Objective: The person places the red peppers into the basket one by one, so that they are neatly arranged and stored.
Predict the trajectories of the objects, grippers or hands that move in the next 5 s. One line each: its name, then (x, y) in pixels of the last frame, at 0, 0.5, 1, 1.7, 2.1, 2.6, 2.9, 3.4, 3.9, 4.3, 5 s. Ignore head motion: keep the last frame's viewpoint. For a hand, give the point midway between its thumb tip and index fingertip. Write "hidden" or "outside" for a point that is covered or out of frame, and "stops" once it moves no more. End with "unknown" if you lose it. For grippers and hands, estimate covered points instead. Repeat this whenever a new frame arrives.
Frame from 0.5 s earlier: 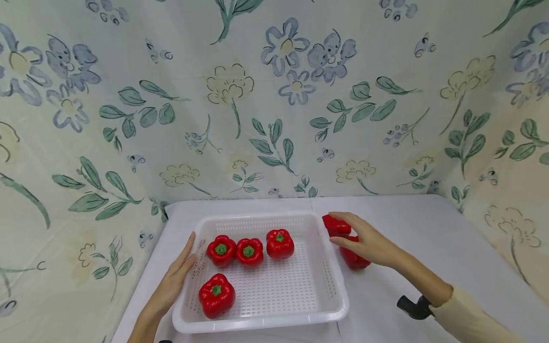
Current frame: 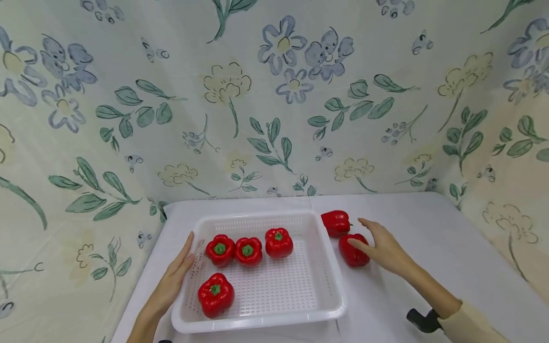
red bell pepper: (354, 251) (354, 251) (354, 250) (357, 251) (355, 252) (356, 252) (356, 252) (356, 253) (356, 249) (358, 241) (345, 222)
right hand: (358, 232) (361, 238) (358, 239) (362, 242) (364, 241) (361, 242) (359, 244) (358, 248) (357, 244) (360, 237) (349, 219)

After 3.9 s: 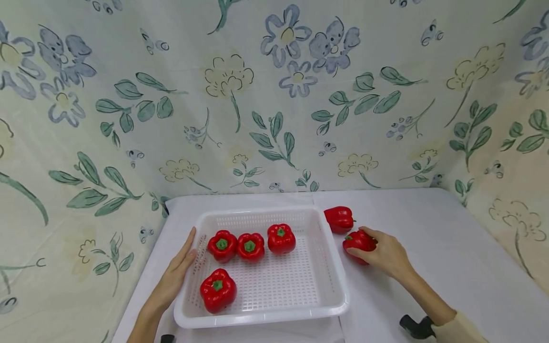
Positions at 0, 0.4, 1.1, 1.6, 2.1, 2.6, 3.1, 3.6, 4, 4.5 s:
red bell pepper: (359, 247) (361, 239) (349, 219) (323, 216) (284, 232) (263, 247) (249, 264) (246, 277) (249, 283) (252, 285)
right hand: (361, 241) (363, 234) (353, 216) (330, 214) (291, 228) (268, 244) (252, 263) (250, 275) (254, 281) (258, 282)

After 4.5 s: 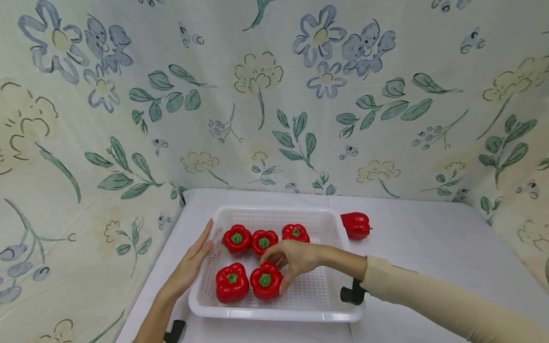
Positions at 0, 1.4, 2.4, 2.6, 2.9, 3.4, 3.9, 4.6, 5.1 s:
red bell pepper: (355, 226) (355, 226) (356, 224) (356, 224) (357, 222) (359, 217) (356, 208) (333, 224) (323, 248)
right hand: (273, 280) (354, 210) (367, 220) (368, 221) (370, 218) (373, 211) (368, 201) (339, 221) (323, 246)

